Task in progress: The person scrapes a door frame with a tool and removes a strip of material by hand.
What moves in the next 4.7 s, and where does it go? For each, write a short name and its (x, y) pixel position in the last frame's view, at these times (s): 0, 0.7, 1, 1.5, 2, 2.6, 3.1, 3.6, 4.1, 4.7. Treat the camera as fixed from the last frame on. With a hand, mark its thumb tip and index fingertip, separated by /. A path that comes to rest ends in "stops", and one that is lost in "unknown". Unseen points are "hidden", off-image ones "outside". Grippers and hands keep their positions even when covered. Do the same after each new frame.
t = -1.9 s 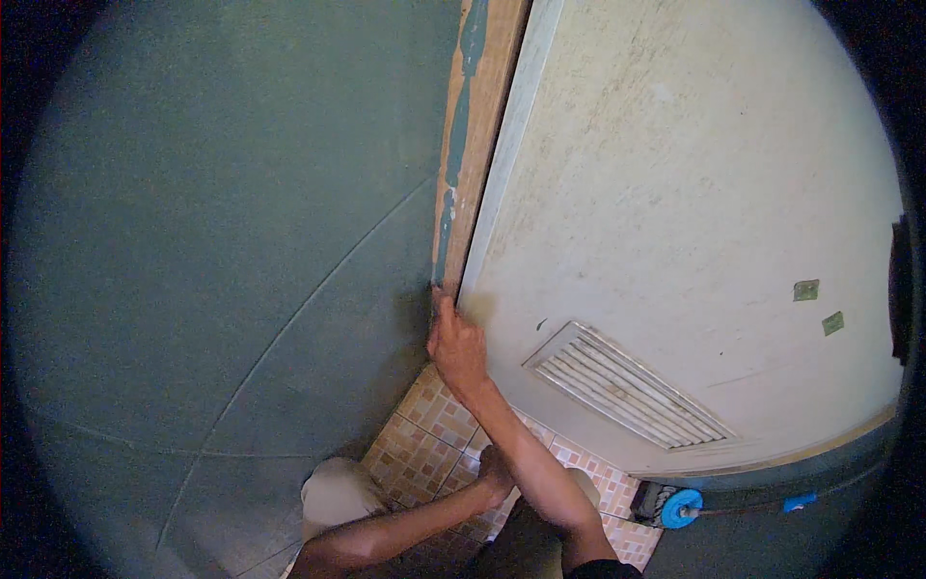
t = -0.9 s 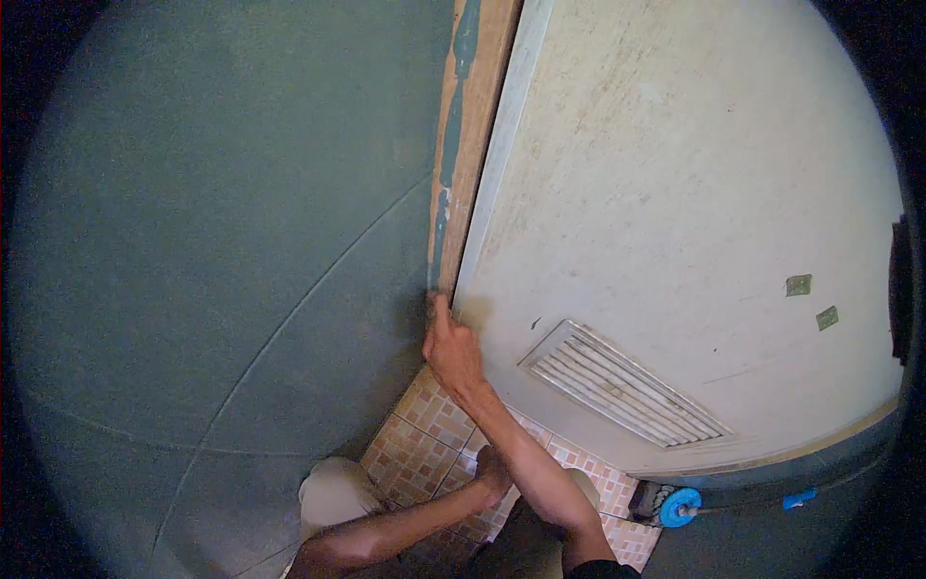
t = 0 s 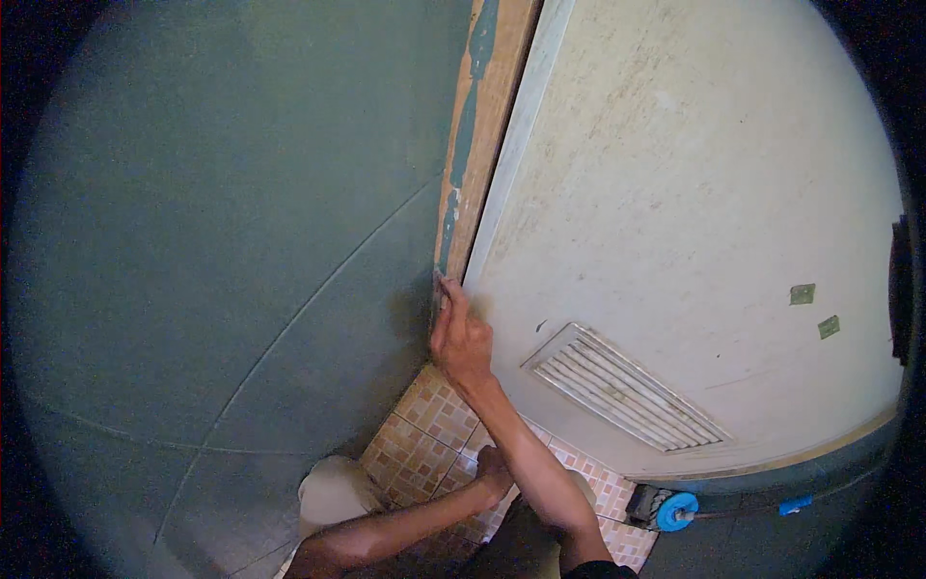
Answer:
small metal scraping tool: (441, 285) (442, 294) (434, 287) (441, 297) (440, 281) (438, 294) (435, 308) (440, 290) (438, 291) hidden
right hand: (443, 307)/(445, 283) (444, 312)/(445, 287) (441, 312)/(437, 285) (442, 312)/(443, 294) (442, 305)/(442, 276) (440, 314)/(439, 299) (447, 329)/(443, 312) (444, 310)/(444, 294) (440, 310)/(442, 288) (434, 336)/(433, 318)

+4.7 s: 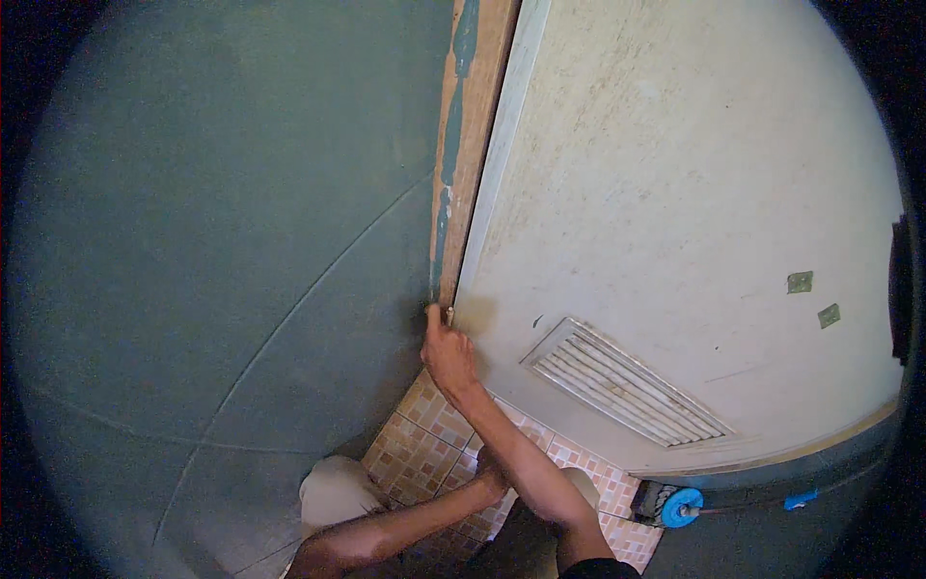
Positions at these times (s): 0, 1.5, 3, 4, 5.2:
small metal scraping tool: hidden (440, 289) (425, 316) (433, 329) (439, 348)
left hand: (526, 458)/(518, 452) (521, 457)/(523, 464) (497, 491)/(500, 482) (497, 515)/(494, 505) (462, 461)/(456, 448)
right hand: (435, 335)/(433, 317) (442, 311)/(442, 285) (416, 336)/(417, 320) (433, 342)/(435, 330) (442, 356)/(439, 356)

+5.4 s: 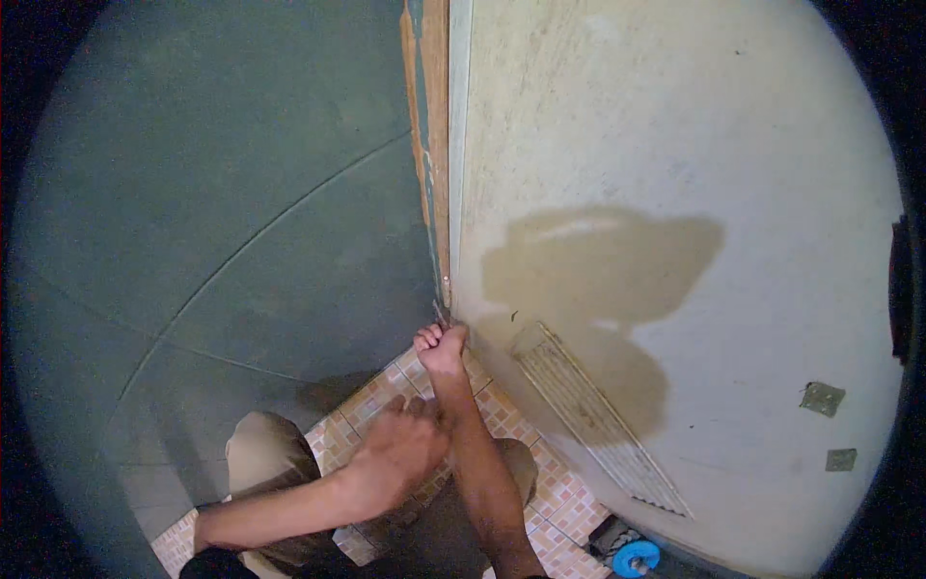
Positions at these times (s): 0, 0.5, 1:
left hand: (429, 441)/(433, 421) (468, 494)/(474, 468) (445, 489)/(462, 458)

